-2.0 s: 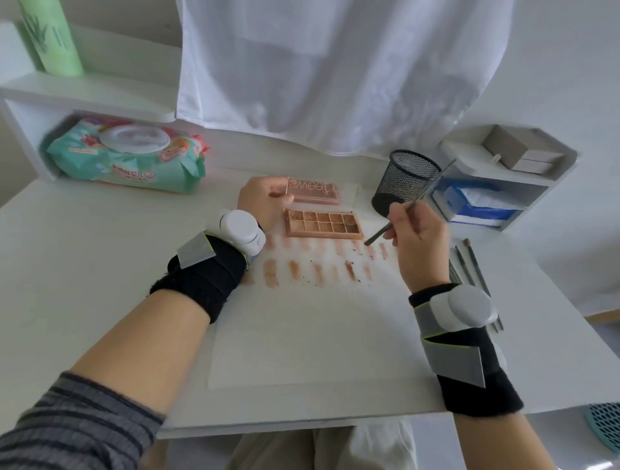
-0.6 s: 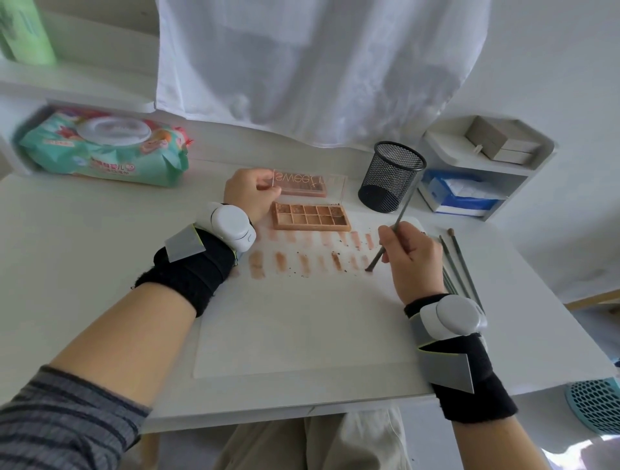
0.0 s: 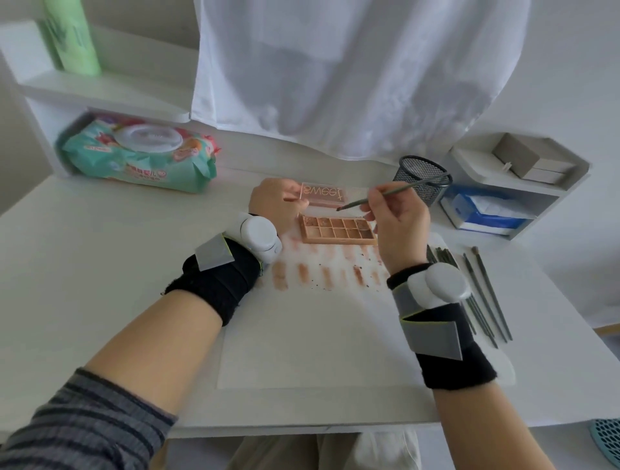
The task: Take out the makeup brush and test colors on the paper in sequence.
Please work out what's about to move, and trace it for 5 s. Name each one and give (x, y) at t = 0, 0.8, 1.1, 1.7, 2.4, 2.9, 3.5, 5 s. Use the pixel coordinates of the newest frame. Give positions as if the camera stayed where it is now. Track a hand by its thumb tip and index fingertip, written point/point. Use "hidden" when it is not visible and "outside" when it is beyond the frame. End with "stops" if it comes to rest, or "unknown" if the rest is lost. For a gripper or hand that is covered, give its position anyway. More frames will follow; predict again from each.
thin green makeup brush: (392, 192) (360, 197) (358, 201) (448, 233) (436, 250) (438, 252) (437, 250) (451, 222)
left hand: (305, 198)/(300, 188) (303, 200)/(298, 189) (302, 200)/(298, 189) (302, 197)/(299, 191) (305, 193)/(304, 193) (305, 193)/(303, 192) (303, 191)/(305, 202) (314, 196)/(312, 209)
right hand: (375, 188)/(373, 190) (345, 191)/(342, 200) (342, 196)/(340, 206) (433, 223)/(425, 232) (428, 241)/(422, 253) (428, 242)/(422, 260) (425, 242)/(420, 258) (428, 210)/(422, 215)

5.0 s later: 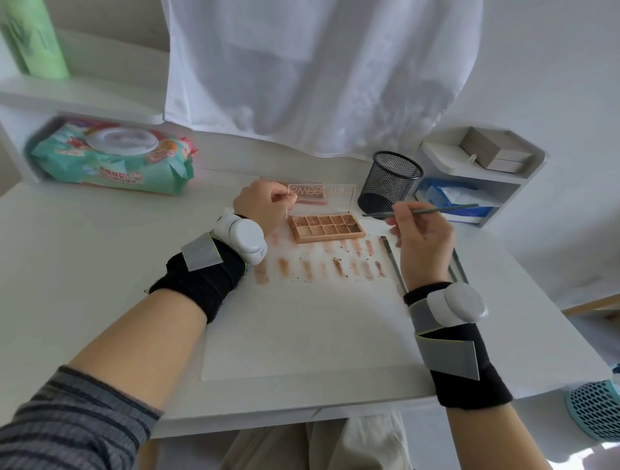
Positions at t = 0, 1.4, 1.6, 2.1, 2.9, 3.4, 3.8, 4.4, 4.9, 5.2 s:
thin green makeup brush: (420, 211) (365, 204) (408, 228) (448, 240) (434, 243) (428, 243) (428, 240) (426, 242) (428, 241) (430, 245)
right hand: (400, 202)/(394, 206) (366, 193)/(361, 200) (400, 215)/(389, 220) (438, 228)/(429, 234) (419, 238)/(415, 250) (414, 237)/(410, 249) (415, 236)/(411, 248) (412, 239)/(412, 256) (413, 238)/(409, 248) (417, 239)/(415, 257)

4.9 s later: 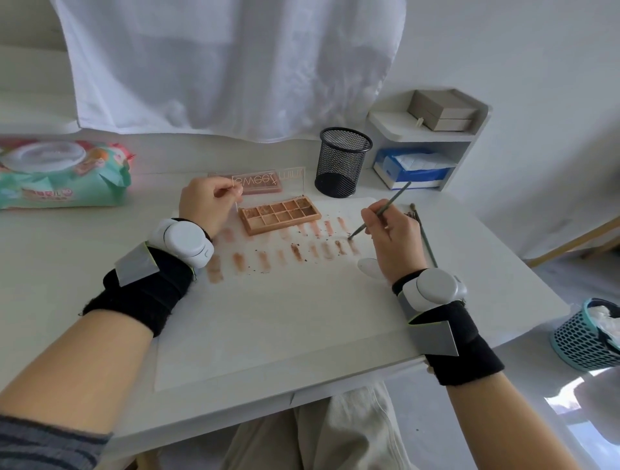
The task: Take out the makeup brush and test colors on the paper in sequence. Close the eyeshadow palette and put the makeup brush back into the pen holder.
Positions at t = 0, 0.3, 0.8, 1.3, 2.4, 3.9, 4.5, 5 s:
thin green makeup brush: (380, 211) (382, 214) (384, 211) (366, 209) (300, 204) (342, 209) (383, 247) hidden
tan eyeshadow palette with clear lid: (280, 214) (279, 215) (276, 211) (268, 207) (272, 205) (270, 174) (247, 171) (247, 171)
bunch of green makeup brushes: (425, 241) (425, 241) (425, 241) (425, 241) (425, 241) (425, 241) (425, 241) (408, 252)
left hand: (238, 185)/(242, 187) (237, 183)/(241, 186) (236, 180)/(233, 179) (230, 197)/(236, 186) (263, 216)/(258, 192) (276, 181)/(280, 159) (373, 216)/(387, 222) (371, 209)/(378, 217)
right hand: (365, 210)/(363, 221) (368, 211)/(370, 229) (368, 213)/(370, 230) (351, 200)/(346, 185) (306, 212)/(283, 191) (337, 209)/(324, 195) (386, 225)/(424, 222) (374, 229)/(386, 227)

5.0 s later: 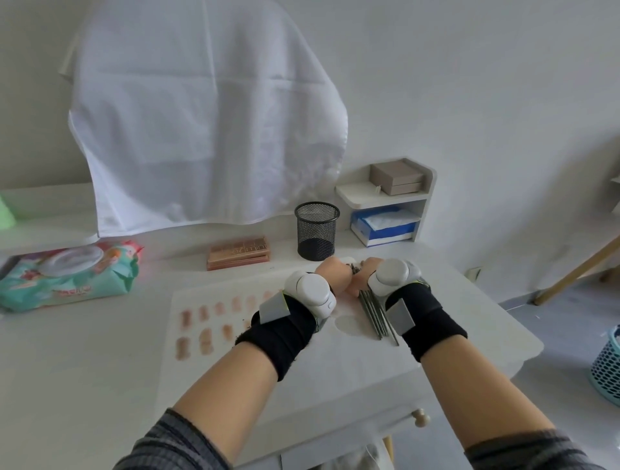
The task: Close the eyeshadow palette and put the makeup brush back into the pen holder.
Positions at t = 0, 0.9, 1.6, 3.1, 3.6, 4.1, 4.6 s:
bunch of green makeup brushes: (373, 307) (360, 210) (319, 185) (319, 220) stops
left hand: (342, 270)/(349, 276) (341, 198)/(342, 217) (325, 232)/(305, 200) (291, 240)/(278, 222) (223, 287)/(221, 304) (196, 291)/(196, 294) (162, 300)/(167, 308)
right hand: (350, 286)/(360, 283) (339, 189)/(344, 210) (310, 167)/(310, 187) (339, 194)/(320, 201) (330, 279)/(333, 266) (311, 289)/(320, 271) (306, 281)/(312, 264)

